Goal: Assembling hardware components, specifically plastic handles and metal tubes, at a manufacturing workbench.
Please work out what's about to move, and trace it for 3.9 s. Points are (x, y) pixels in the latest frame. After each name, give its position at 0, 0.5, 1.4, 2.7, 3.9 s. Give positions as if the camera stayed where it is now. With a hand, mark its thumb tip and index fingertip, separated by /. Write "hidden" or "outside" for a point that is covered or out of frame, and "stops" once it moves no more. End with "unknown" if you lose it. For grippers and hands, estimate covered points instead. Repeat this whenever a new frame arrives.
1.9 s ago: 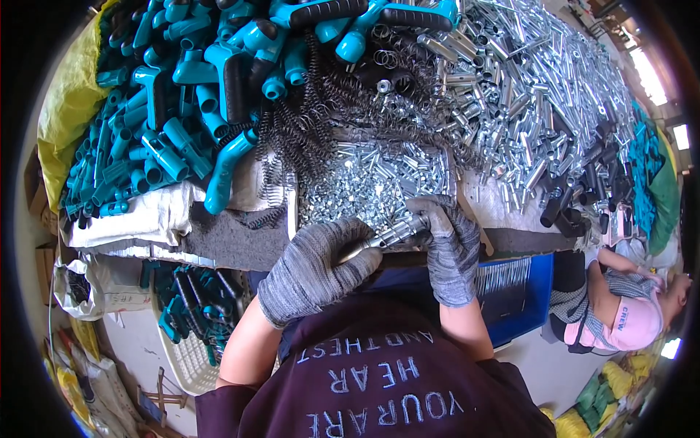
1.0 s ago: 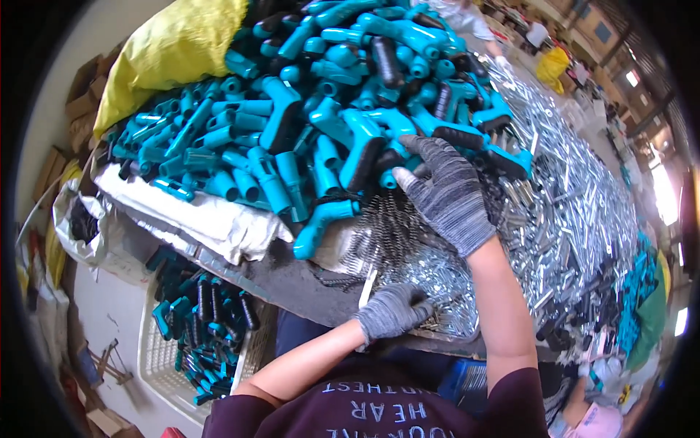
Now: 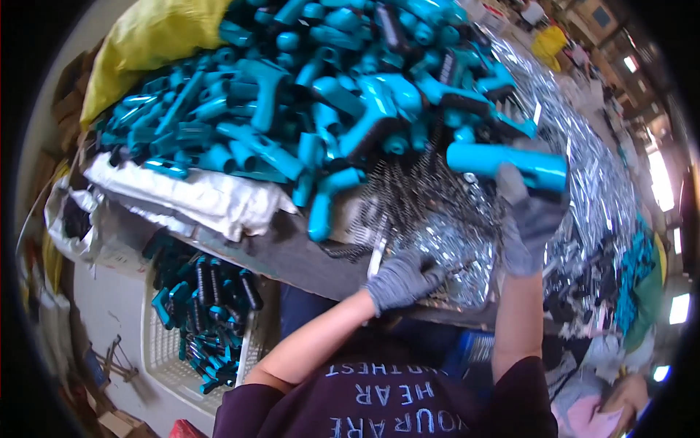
teal plastic slotted sleeve: (506, 165) (493, 289) (448, 296) (440, 266) (502, 260)
left hand: (444, 271)/(431, 263) (446, 298)/(435, 294) (448, 307)/(445, 288) (432, 289)/(422, 260) (431, 260)/(429, 246)
right hand: (492, 172)/(522, 154) (512, 285)/(507, 278) (466, 286)/(451, 284) (455, 274)/(465, 269) (515, 263)/(496, 250)

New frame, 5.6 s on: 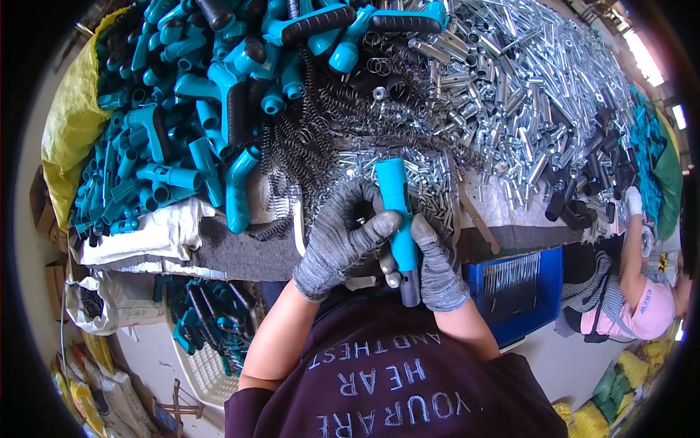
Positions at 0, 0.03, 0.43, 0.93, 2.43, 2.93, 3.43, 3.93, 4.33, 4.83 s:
metal tube assembly with nozzle: (409, 288) (409, 288) (407, 290) (417, 282) hidden (460, 275) (523, 240) (479, 278) (439, 312) hidden
teal plastic slotted sleeve: (397, 215) (397, 215) (396, 216) (400, 214) (443, 195) (498, 208) (557, 232) (519, 233) (417, 257) (390, 305)
black grip sleeve: hidden hidden hidden hidden hidden hidden hidden hidden (363, 240) (361, 281)
left hand: (396, 215)/(389, 205) (395, 214)/(389, 205) (395, 217)/(385, 211) (388, 213)/(378, 208) (435, 255)/(414, 223) (470, 252)/(461, 272) (457, 283)/(454, 292) (439, 242)/(439, 231) (356, 243)/(363, 213) (360, 258)/(353, 244)
right hand: (415, 218)/(382, 208) (415, 218)/(381, 209) (416, 221)/(381, 212) (413, 213)/(396, 200) (472, 200)/(429, 192) (518, 214)/(484, 201) (570, 233)/(556, 222) (530, 241)/(506, 224) (436, 264)/(401, 267) (383, 275)/(359, 296)

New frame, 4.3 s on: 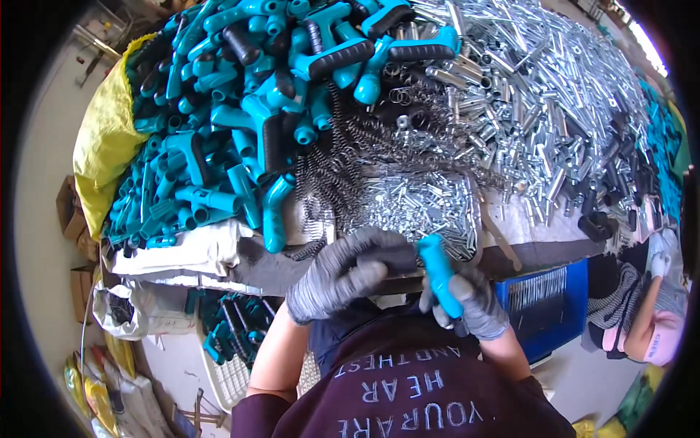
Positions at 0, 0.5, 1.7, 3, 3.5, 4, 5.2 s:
metal tube assembly with nozzle: (459, 326) hidden hidden hidden hidden hidden (480, 335)
teal plastic slotted sleeve: (440, 275) (414, 319) (416, 275) hidden hidden hidden (458, 303)
black grip sleeve: (389, 260) (387, 297) (404, 236) (398, 247) (432, 226) (423, 241) (437, 269)
teal and black pistol handle: (266, 128) (266, 128) (266, 128) hidden (309, 95) (347, 163) (377, 199)
left hand: (382, 262)/(390, 235) (386, 276)/(381, 263) (283, 192)/(277, 176) (352, 122)/(321, 107) (250, 103)/(238, 75) (295, 178)/(304, 136) (167, 197)/(333, 161)
right hand: (456, 281)/(425, 284) (407, 291)/(385, 311) (406, 249)/(399, 244) (387, 267)/(389, 243) (426, 241)/(422, 225) (416, 261)/(419, 234) (457, 262)/(397, 291)

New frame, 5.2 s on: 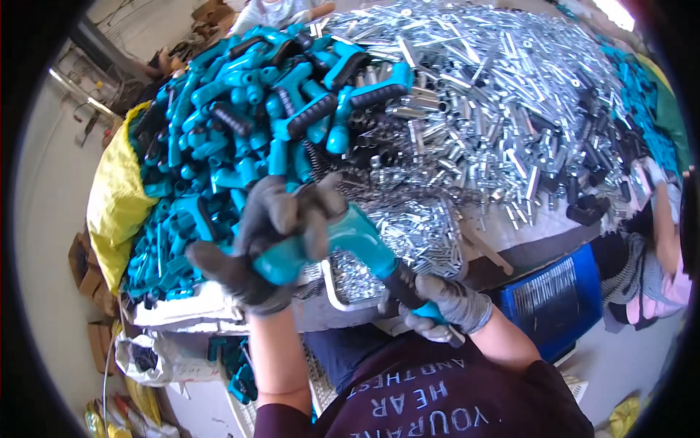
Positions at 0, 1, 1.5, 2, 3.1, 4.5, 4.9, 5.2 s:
metal tube assembly with nozzle: (453, 336) (457, 325) (458, 321) hidden (452, 259) (421, 281) (451, 319) (455, 316)
teal plastic slotted sleeve: (427, 311) (435, 313) (438, 287) (452, 267) (508, 262) (479, 269) (499, 299) (497, 299)
black grip sleeve: (402, 285) (414, 283) (421, 255) (441, 242) (541, 262) (511, 262) (548, 272) (542, 277)
teal and black pistol handle: (339, 235) (359, 229) (373, 201) (427, 123) (570, 253) (535, 251) (594, 244) (597, 258)
left hand: (187, 249)/(297, 214) (322, 187)/(350, 183) (335, 187)/(341, 176) (467, 162)/(451, 122) (428, 268)/(427, 246) (400, 286)/(399, 259) (448, 350)/(460, 317) (448, 325)/(450, 297)
right hand: (428, 276)/(388, 312) (401, 307)/(379, 319) (435, 256)/(403, 281) (418, 286)/(424, 263) (473, 269)/(471, 247) (451, 276)/(443, 261) (432, 331)/(442, 298) (437, 320)/(447, 314)

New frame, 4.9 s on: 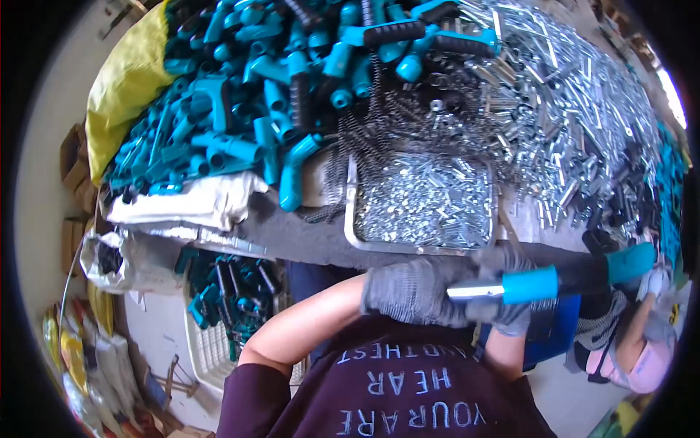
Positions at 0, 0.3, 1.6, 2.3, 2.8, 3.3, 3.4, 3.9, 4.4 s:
metal tube assembly with nozzle: (476, 291) (468, 291) hidden hidden hidden hidden (301, 308) hidden hidden
teal plastic slotted sleeve: (529, 285) (515, 286) hidden hidden hidden (371, 282) (283, 311) hidden hidden
black grip sleeve: (582, 275) (563, 280) hidden hidden hidden (358, 272) (265, 315) hidden hidden
teal and black pistol handle: (632, 263) (620, 281) hidden hidden hidden (337, 279) (239, 318) (170, 250) (208, 299)
left hand: (467, 324)/(480, 292) (455, 299)/(465, 270) (385, 253)/(381, 241) (420, 296)/(421, 283) (430, 301)/(426, 289) (323, 306)/(320, 291) (252, 331)/(249, 309) (181, 256)/(180, 258) (199, 297)/(188, 303)
right hand: (456, 297)/(472, 266) (452, 289)/(464, 285) (395, 284)/(400, 269) (387, 291)/(387, 276) (408, 284)/(407, 270) (384, 273)/(378, 258) (385, 264)/(374, 260) (402, 276)/(394, 264) (416, 265)/(409, 254)

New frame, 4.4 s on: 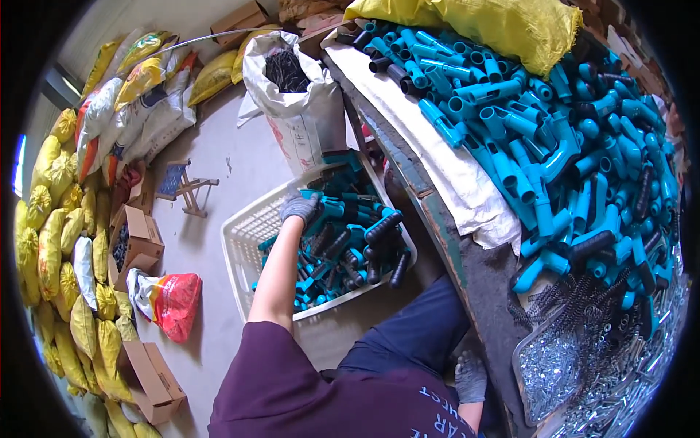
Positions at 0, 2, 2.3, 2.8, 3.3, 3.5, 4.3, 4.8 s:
shiny metal tube: hidden hidden hidden hidden (561, 376) (546, 376) (556, 402) (568, 378)
thin metal rod: hidden hidden hidden hidden hidden hidden (576, 421) (561, 405)
left hand: (317, 195)/(300, 185) (350, 226)/(338, 194) (346, 219)/(335, 194) (549, 334)/(576, 291) (555, 389)/(566, 371) (542, 388)/(551, 368) (542, 406)/(550, 389) (576, 400)/(587, 364)
right hand: (463, 367)/(468, 356) (458, 367)/(461, 355) (473, 421)/(471, 404) (608, 384)/(609, 394) (634, 374)/(638, 367) (641, 366)/(640, 368) (573, 415)/(572, 411) (555, 412)/(546, 383)

